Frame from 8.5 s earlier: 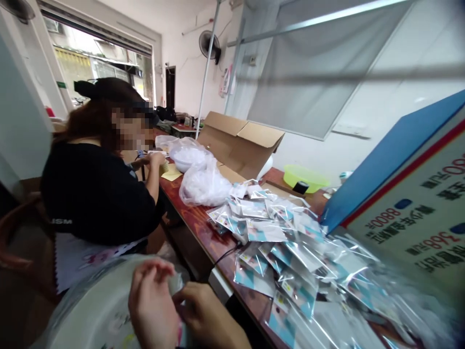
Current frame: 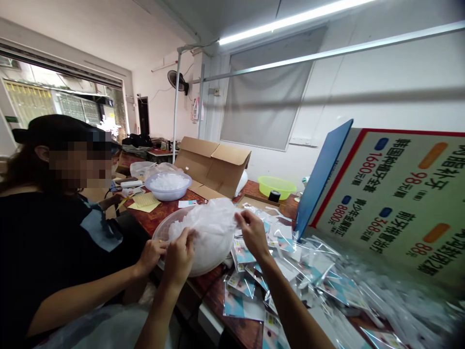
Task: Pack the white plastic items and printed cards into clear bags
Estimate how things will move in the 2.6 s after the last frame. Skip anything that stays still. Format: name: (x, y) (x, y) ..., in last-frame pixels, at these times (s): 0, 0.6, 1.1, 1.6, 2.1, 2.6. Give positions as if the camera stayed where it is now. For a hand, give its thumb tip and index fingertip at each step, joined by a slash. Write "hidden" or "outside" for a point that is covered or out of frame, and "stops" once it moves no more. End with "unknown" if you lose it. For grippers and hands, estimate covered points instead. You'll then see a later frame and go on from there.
translucent white plastic bag: (207, 231) (210, 203) (213, 198) (208, 196) (212, 190) (213, 182)
left hand: (192, 230)/(195, 237) (213, 227)/(206, 213) (204, 209)/(209, 215) (201, 192)/(196, 190) (203, 203)/(185, 186) (186, 192)/(184, 193)
right hand: (235, 213)/(237, 223) (231, 158)/(233, 168) (225, 177)/(225, 171) (218, 183)/(221, 194) (228, 150)/(225, 155) (250, 146)/(255, 152)

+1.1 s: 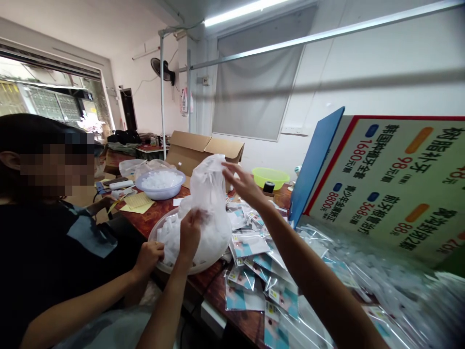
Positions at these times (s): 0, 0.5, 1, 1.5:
translucent white plastic bag: (208, 204) (202, 202) (206, 193) (207, 184)
left hand: (200, 210)/(206, 215) (195, 193)/(190, 191) (199, 203)/(178, 187) (179, 193)/(178, 194)
right hand: (219, 176)/(219, 169) (213, 183)/(216, 194) (221, 146)/(219, 153) (244, 141)/(249, 148)

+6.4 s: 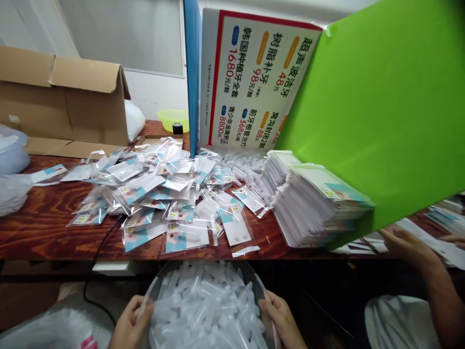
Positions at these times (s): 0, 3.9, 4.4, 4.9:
clear bag with printed card: (234, 225) (234, 225) (244, 234) (245, 217)
left hand: (155, 306)/(151, 312) (228, 225)/(251, 220) (242, 238)/(261, 220) (257, 211)/(244, 204)

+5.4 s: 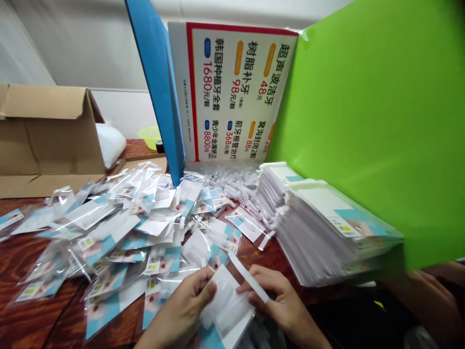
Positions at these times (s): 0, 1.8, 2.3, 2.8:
clear bag with printed card: (227, 308) hidden hidden (333, 206)

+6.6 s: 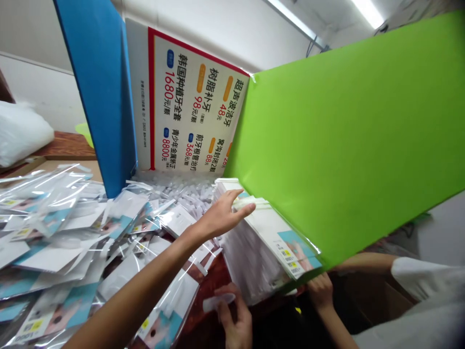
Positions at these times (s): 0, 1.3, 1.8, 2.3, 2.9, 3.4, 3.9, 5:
small white plastic tube: (218, 302) hidden hidden (321, 314) hidden hidden hidden hidden
stack of bagged cards: (269, 250) (265, 256) (275, 255) (287, 258) (295, 260) (287, 255) (300, 260) (301, 271)
left hand: (255, 205)/(245, 189) (260, 210)/(252, 203) (261, 213)/(252, 202) (272, 259)/(269, 213) (285, 271)/(304, 262) (282, 262)/(298, 264) (300, 265)/(292, 264) (285, 277)/(298, 274)

